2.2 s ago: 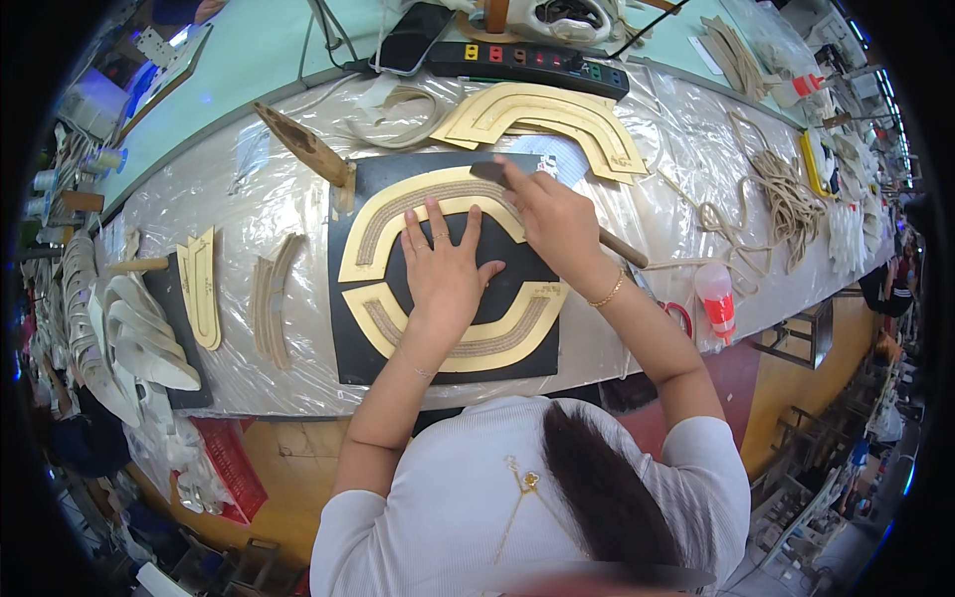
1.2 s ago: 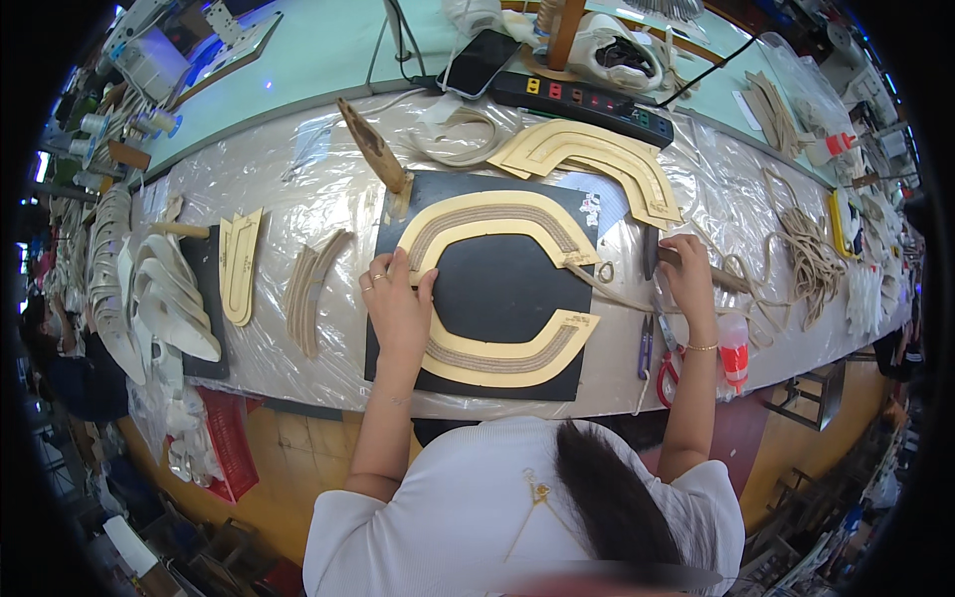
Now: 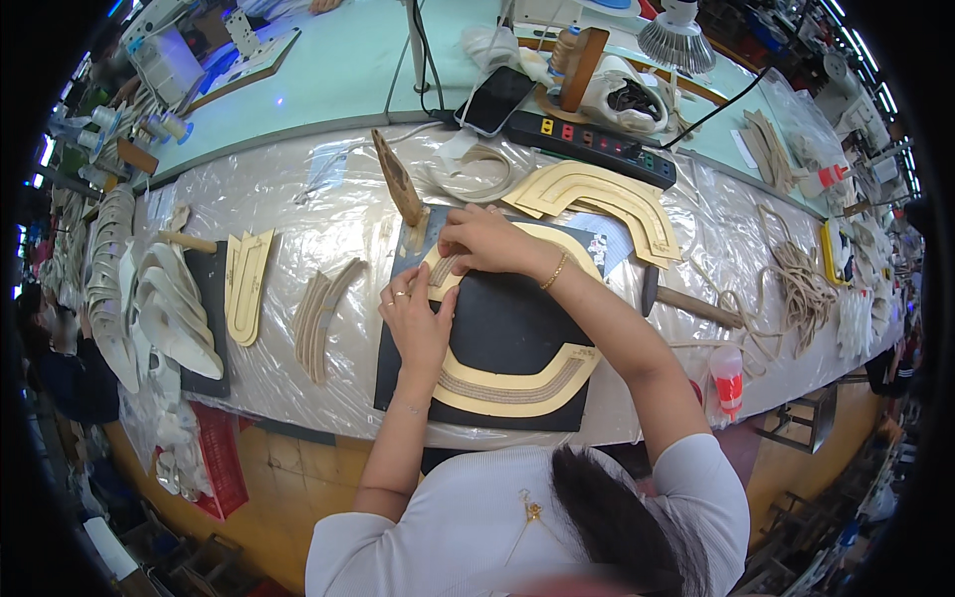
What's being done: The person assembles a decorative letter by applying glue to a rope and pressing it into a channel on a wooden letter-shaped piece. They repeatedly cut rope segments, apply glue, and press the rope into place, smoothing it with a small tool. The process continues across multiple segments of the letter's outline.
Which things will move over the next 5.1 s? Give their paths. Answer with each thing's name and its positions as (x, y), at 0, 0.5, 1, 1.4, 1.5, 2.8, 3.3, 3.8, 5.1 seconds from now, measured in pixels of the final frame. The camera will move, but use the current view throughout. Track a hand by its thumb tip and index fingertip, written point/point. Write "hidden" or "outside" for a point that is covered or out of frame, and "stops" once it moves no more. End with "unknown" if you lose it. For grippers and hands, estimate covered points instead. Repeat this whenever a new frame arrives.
curved beige rope strip: (515, 242) (515, 242) (514, 239) (510, 241) (512, 237) (532, 281) stops
curved beige rope strip: (507, 396) (507, 396) (507, 396) (507, 396) (507, 396) (507, 396) (507, 396) (507, 396) (488, 387)
left hand: (452, 291)/(424, 266) (454, 291)/(426, 267) (455, 292)/(427, 268) (457, 295)/(430, 270) (457, 296)/(430, 270) (402, 292)/(416, 272) (448, 389)/(403, 328) (466, 399)/(414, 344) (472, 398)/(414, 343)
right hand: (460, 275)/(451, 254) (464, 268)/(462, 244) (462, 267)/(462, 243) (463, 275)/(460, 254) (463, 277)/(461, 257) (588, 216)/(611, 187) (445, 354)/(434, 328) (500, 398)/(495, 365) (488, 384)/(496, 373)

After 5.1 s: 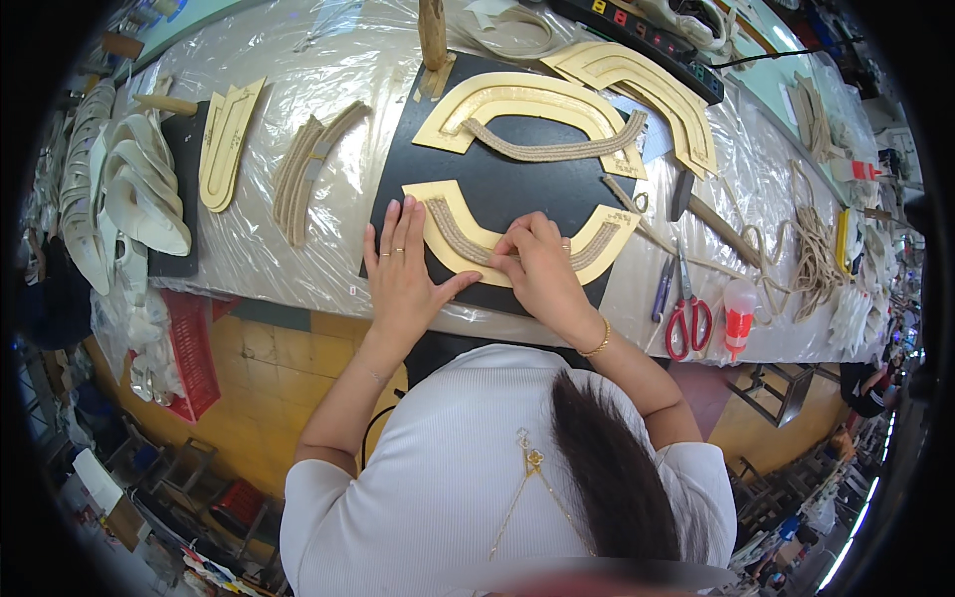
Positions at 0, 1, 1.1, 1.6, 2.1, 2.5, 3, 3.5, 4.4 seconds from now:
glue bottle with red nozzle and label: (739, 316) (739, 316) (739, 316) (757, 291) (865, 148) (882, 120) hidden (741, 143) (879, 239)
curved beige rope strip: (500, 261) (582, 233) (579, 248) (591, 256) (664, 273) (670, 248) (619, 231) (588, 231) (587, 241)
left hand: (473, 277)/(415, 203) (525, 194)/(525, 176) (532, 180)/(531, 161) (561, 155)/(561, 157) (611, 98)/(615, 122) (615, 70)/(620, 101) (594, 71)/(596, 100) (581, 73)/(584, 102) (609, 94)/(616, 114)
right hand: (495, 261)/(505, 250) (560, 259)/(571, 224) (659, 256)/(684, 233) (736, 305)/(767, 288) (864, 227)/(805, 63) (877, 183)/(813, 36) (902, 227)/(857, 68) (674, 190)/(722, 111) (789, 319)/(847, 132)

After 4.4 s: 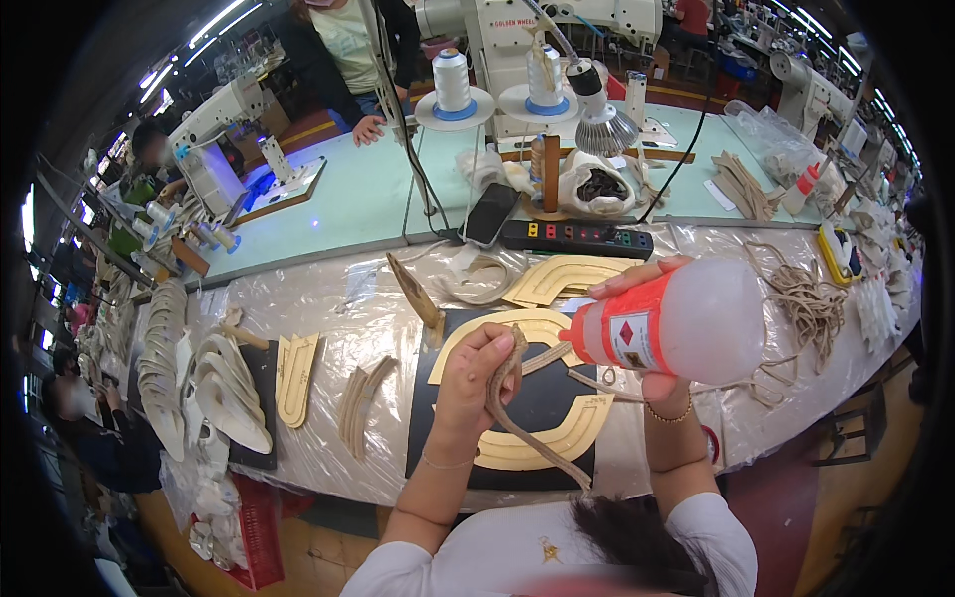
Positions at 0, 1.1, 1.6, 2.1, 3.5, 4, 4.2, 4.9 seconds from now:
glue bottle with red nozzle and label: (664, 324) (661, 310) (648, 282) (657, 287) (690, 312) (623, 361) (608, 360) (613, 361)
curved beige rope strip: (510, 425) (521, 429) (525, 434) (534, 438) (469, 443) (452, 435) (457, 421) (460, 416)
left hand: (503, 335)/(515, 343) (520, 338)/(530, 350) (521, 334)/(533, 351) (531, 335)/(539, 356) (394, 403)/(375, 396) (532, 434)/(525, 417) (539, 440)/(537, 416) (544, 441)/(543, 413)
right hand: (633, 419)/(656, 248) (689, 377)/(640, 240) (717, 327)/(631, 223) (730, 320)/(647, 216) (734, 319)/(716, 265) (655, 367)/(634, 328) (636, 370)/(613, 324) (662, 368)/(605, 319)

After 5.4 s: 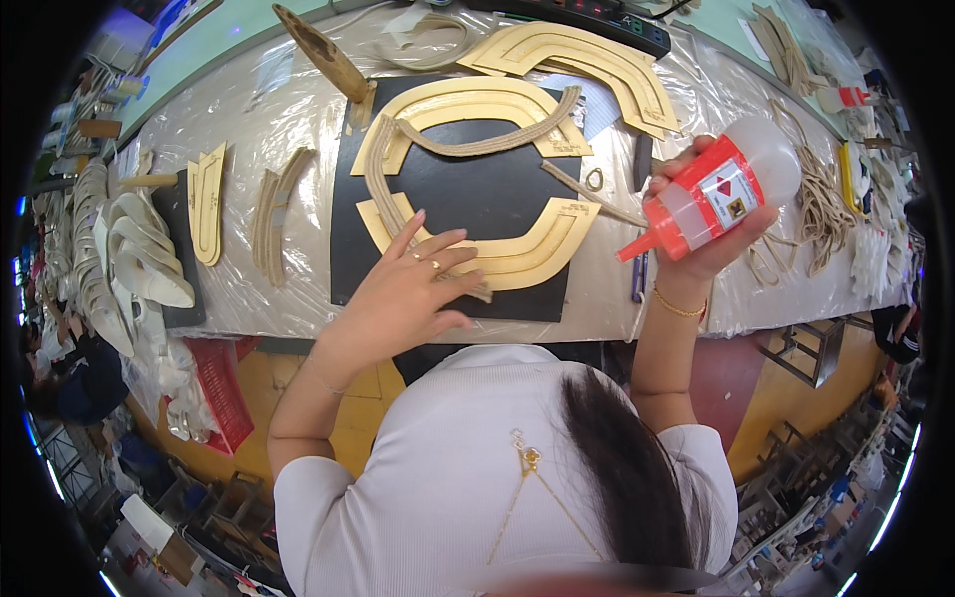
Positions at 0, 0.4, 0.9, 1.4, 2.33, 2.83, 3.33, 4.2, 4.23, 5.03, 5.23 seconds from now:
glue bottle with red nozzle and label: (719, 191) (688, 174) (688, 168) (713, 185) (714, 187) (716, 188) (704, 153) (734, 165) (735, 173) (662, 79) (650, 77)
curved beige rope strip: (495, 145) (495, 145) (495, 145) (501, 144) (370, 245) (377, 238) (430, 240) (439, 252) (439, 251) (434, 253) (415, 263)
curved beige rope strip: (394, 221) (398, 232) (298, 230) (341, 306) stops
left hand: (467, 304)/(478, 263) (392, 196)/(365, 195) (327, 212)/(327, 198) (423, 137)/(383, 157) (444, 205)/(448, 196) (446, 190)/(448, 188) (498, 177)/(497, 187) (519, 193)/(517, 197) (519, 195)/(517, 199) (515, 223)/(511, 225) (517, 225)/(505, 229)
right hand: (781, 218)/(691, 137) (749, 194)/(668, 131) (741, 180)/(669, 128) (769, 203)/(697, 136) (774, 209)/(704, 140) (779, 212)/(704, 140) (768, 223)/(697, 84) (806, 303)/(722, 77) (804, 314)/(733, 84) (751, 89)/(626, 26) (734, 99)/(619, 13)

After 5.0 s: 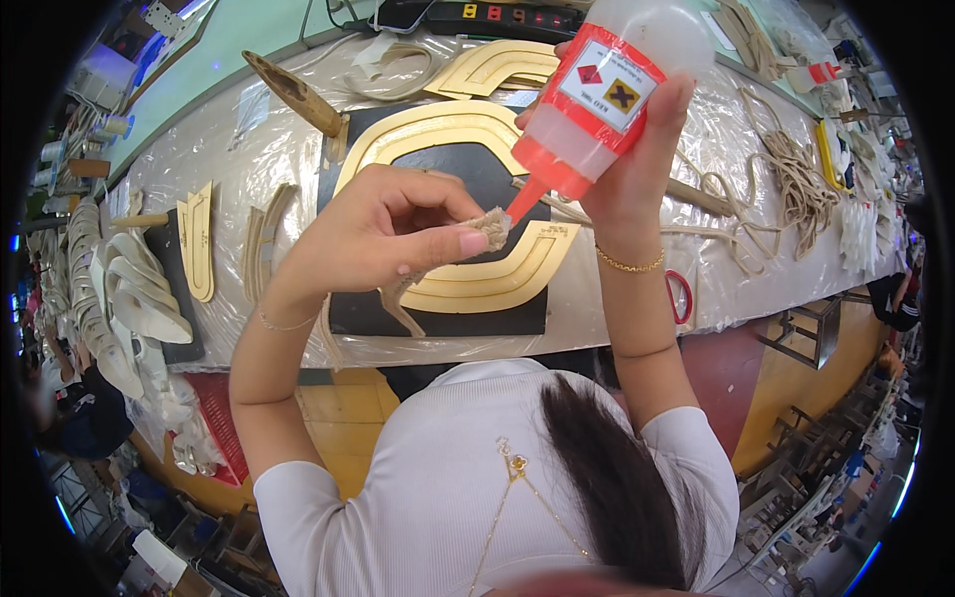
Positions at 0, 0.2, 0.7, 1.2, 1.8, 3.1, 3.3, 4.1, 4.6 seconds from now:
glue bottle with red nozzle and label: (609, 87) (594, 87) (559, 92) (686, 130) (661, 179) (645, 223) (663, 224) (619, 222) (741, 167)
curved beige rope strip: (406, 279) (391, 290) (378, 295) (428, 229) (452, 223) (440, 203) (448, 205) (434, 195) (297, 167)
left hand: (479, 244)/(477, 246) (481, 246)/(473, 250) (486, 254)/(470, 255) (451, 158)/(449, 151) (479, 291)/(447, 299) (467, 250)/(451, 215) (469, 249)/(457, 216) (468, 245)/(447, 205) (317, 285)/(286, 209)
right hand: (695, 83)/(572, 38) (673, 97)/(564, 27) (627, 73)/(505, 49) (762, 151)/(650, 79) (722, 184)/(637, 144) (734, 259)/(628, 158) (736, 294)/(644, 158) (716, 241)/(571, 177) (779, 194)/(739, 139)

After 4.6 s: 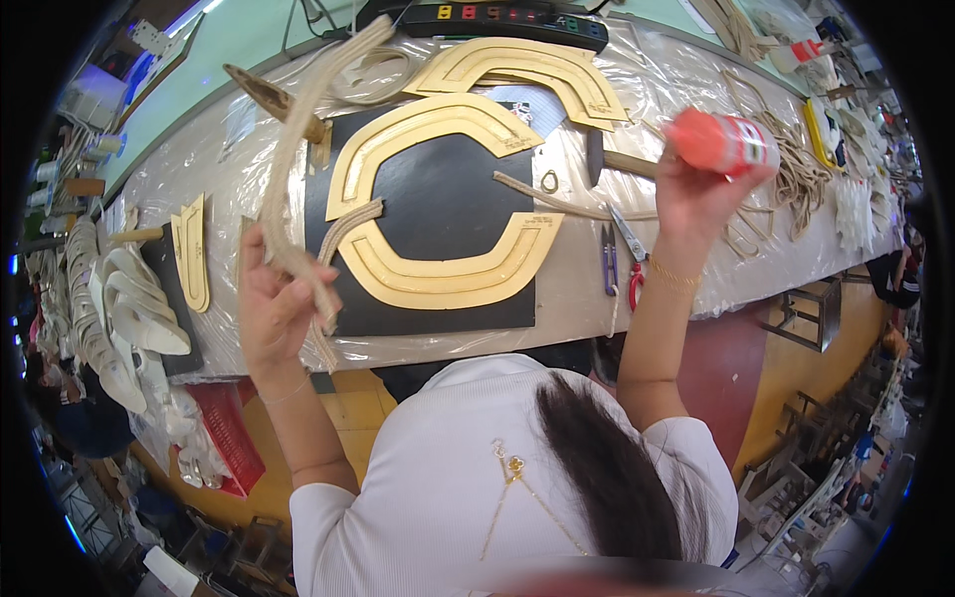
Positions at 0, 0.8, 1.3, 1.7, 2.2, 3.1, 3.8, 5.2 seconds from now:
glue bottle with red nozzle and label: (724, 145) (651, 89) (589, 30) (513, 16) (537, 21) (673, 92) (713, 159) (627, 112)
curved beige rope strip: (279, 172) (260, 163) (250, 199) (257, 218) (337, 265) (340, 258) hidden (388, 59)
curved beige rope strip: (328, 251) (328, 251) (328, 251) (328, 251) (341, 275) (354, 260) hidden (396, 69)
left hand: (302, 285)/(272, 214) (278, 312)/(236, 227) (278, 316)/(235, 245) (281, 327)/(248, 260) (317, 350)/(316, 308) (348, 292)/(327, 286) (477, 76)/(447, 48) (448, 101)/(425, 65)
right hand: (764, 169)/(720, 117) (630, 77)/(648, 76) (560, 29)/(583, 23) (487, 19)/(511, 7) (547, 1)/(538, 4) (718, 91)/(661, 65) (760, 174)/(712, 139) (591, 110)/(620, 101)

